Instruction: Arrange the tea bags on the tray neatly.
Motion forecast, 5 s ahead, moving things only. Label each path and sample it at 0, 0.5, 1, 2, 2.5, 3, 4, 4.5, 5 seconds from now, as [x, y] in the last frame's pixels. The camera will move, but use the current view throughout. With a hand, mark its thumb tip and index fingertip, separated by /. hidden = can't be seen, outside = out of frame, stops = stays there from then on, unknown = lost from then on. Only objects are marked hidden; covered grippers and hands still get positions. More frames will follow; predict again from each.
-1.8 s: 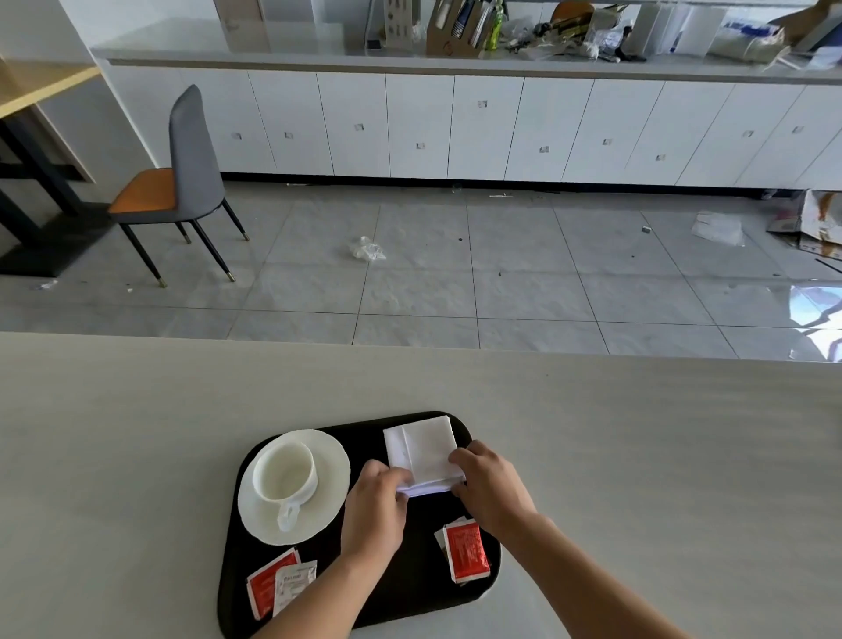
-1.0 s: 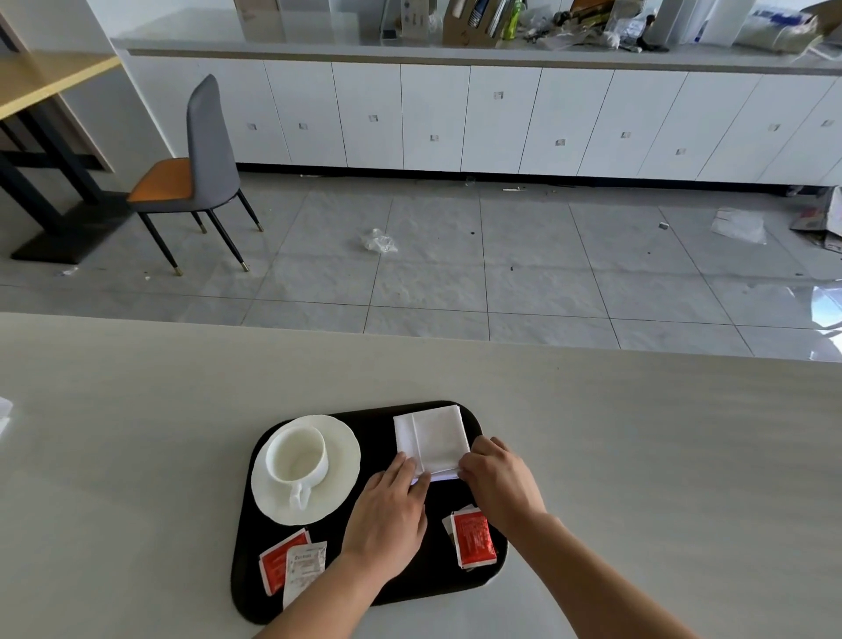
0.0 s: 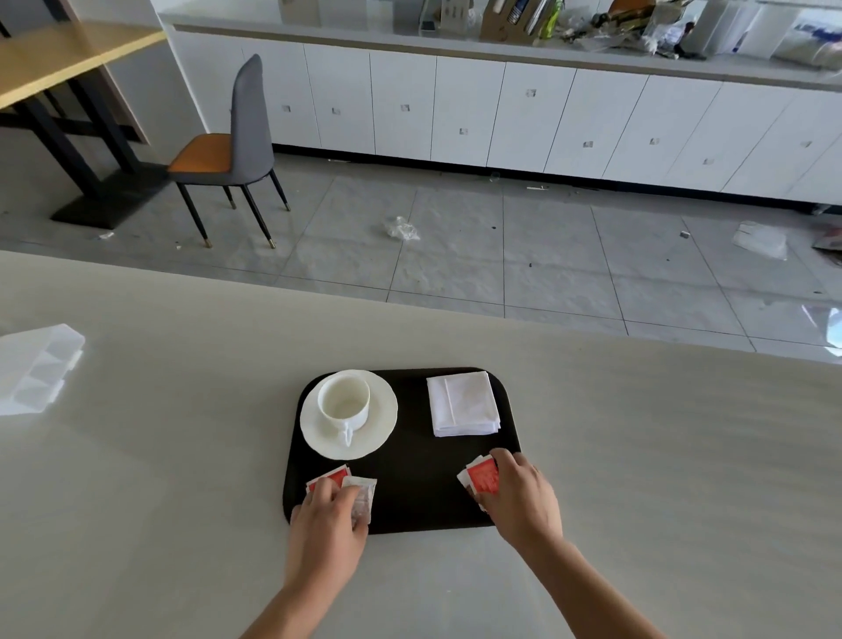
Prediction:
red tea bag: [328, 481] [328, 484] [335, 486] [351, 503] [359, 512] [370, 518] [374, 501] [377, 509] [395, 494]
red tea bag: [484, 476] [496, 463] [402, 470] [346, 487] [357, 486] [369, 490] [420, 482] [422, 487] [443, 478]
white-backed brown tea bag: [359, 497] [363, 499] [363, 499] [363, 499] [415, 495] [482, 476] stops
brown and white tea bag: [467, 480] [467, 480] [467, 480] [451, 494] [462, 493] [481, 490] stops
left hand: [358, 544]/[356, 515] [347, 535]/[356, 513] [327, 517]/[340, 480] [330, 535]/[337, 508] [342, 538]/[350, 505] [348, 534]/[356, 506] [386, 510]/[362, 485] [376, 472]/[359, 497] [382, 486]/[381, 466]
right hand: [482, 493]/[490, 461] [497, 475]/[494, 461] [393, 475]/[395, 466] [465, 492]/[457, 477] [421, 511]/[420, 477] [401, 502]/[406, 490] [420, 493]/[422, 459] [430, 494]/[425, 474] [455, 477]/[445, 461]

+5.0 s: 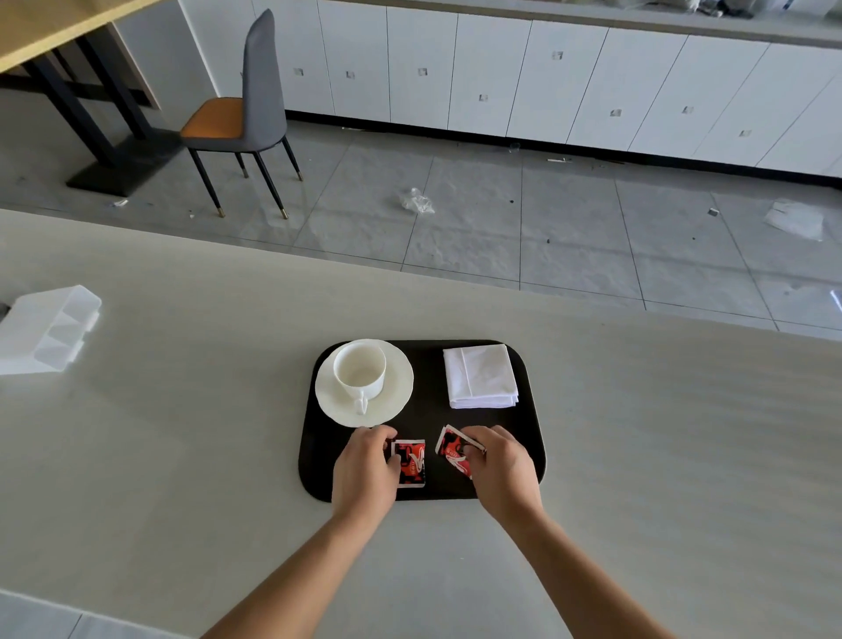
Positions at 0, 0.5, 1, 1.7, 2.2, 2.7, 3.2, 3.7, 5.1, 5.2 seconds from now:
red tea bag: [458, 449] [445, 463] [416, 458] [417, 460] [455, 462] stops
white-backed brown tea bag: [498, 448] [498, 448] [498, 448] [498, 448] [498, 448] [498, 448] [498, 456] [514, 455] [485, 447] [488, 441]
left hand: [397, 454]/[396, 435] [384, 466]/[392, 437] [386, 477]/[401, 449] [403, 462]/[416, 439] [438, 470]/[462, 442] [435, 478]/[452, 454] [459, 503]/[457, 471] [455, 504]/[456, 469] stops
right hand: [471, 449]/[461, 432] [449, 437]/[439, 438] [423, 450]/[433, 448] [428, 455]/[431, 443] [463, 458]/[469, 437] [478, 456]/[473, 443] [494, 463]/[501, 432] [519, 456]/[525, 451] [498, 448]/[471, 425] [498, 437]/[482, 425]

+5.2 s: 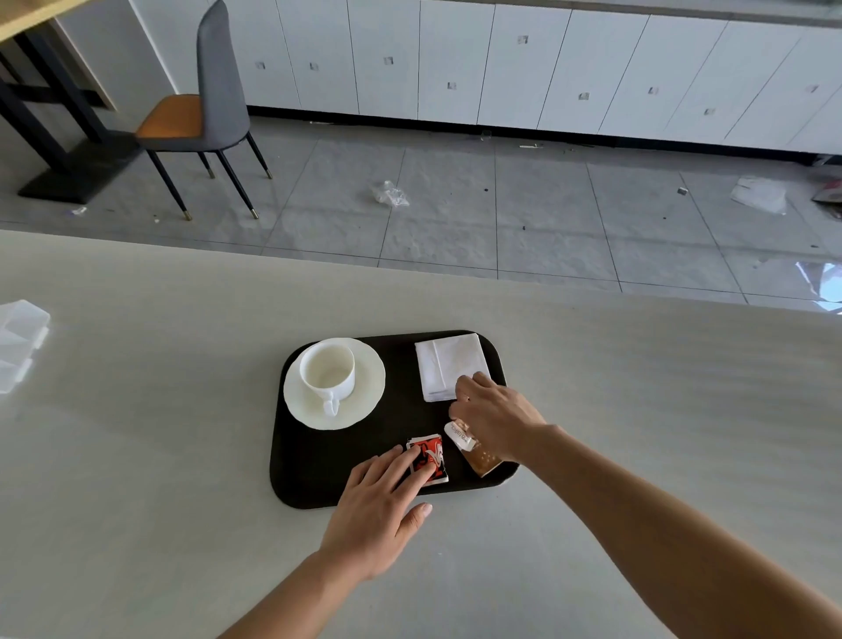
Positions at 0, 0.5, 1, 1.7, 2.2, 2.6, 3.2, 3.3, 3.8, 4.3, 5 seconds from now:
white-backed brown tea bag: [462, 433] [481, 444] [476, 451] [473, 453] [469, 456] [464, 456] stops
left hand: [426, 501]/[428, 465] [426, 503]/[428, 465] [424, 498]/[428, 465] [384, 475]/[379, 447] [396, 485]/[391, 457] [405, 476]/[403, 457] [430, 454]/[415, 441] [430, 454]/[417, 441] [434, 454]/[416, 426] [427, 454]/[408, 428] [423, 464]/[419, 436]
right hand: [472, 429]/[455, 418] [494, 434]/[499, 431] [484, 449]/[493, 436] [486, 445]/[492, 435] [479, 442]/[486, 430] [470, 445]/[475, 425] [472, 443]/[471, 425] [472, 443]/[471, 430] [463, 440]/[452, 420] [471, 440]/[472, 420] [468, 445]/[467, 424]

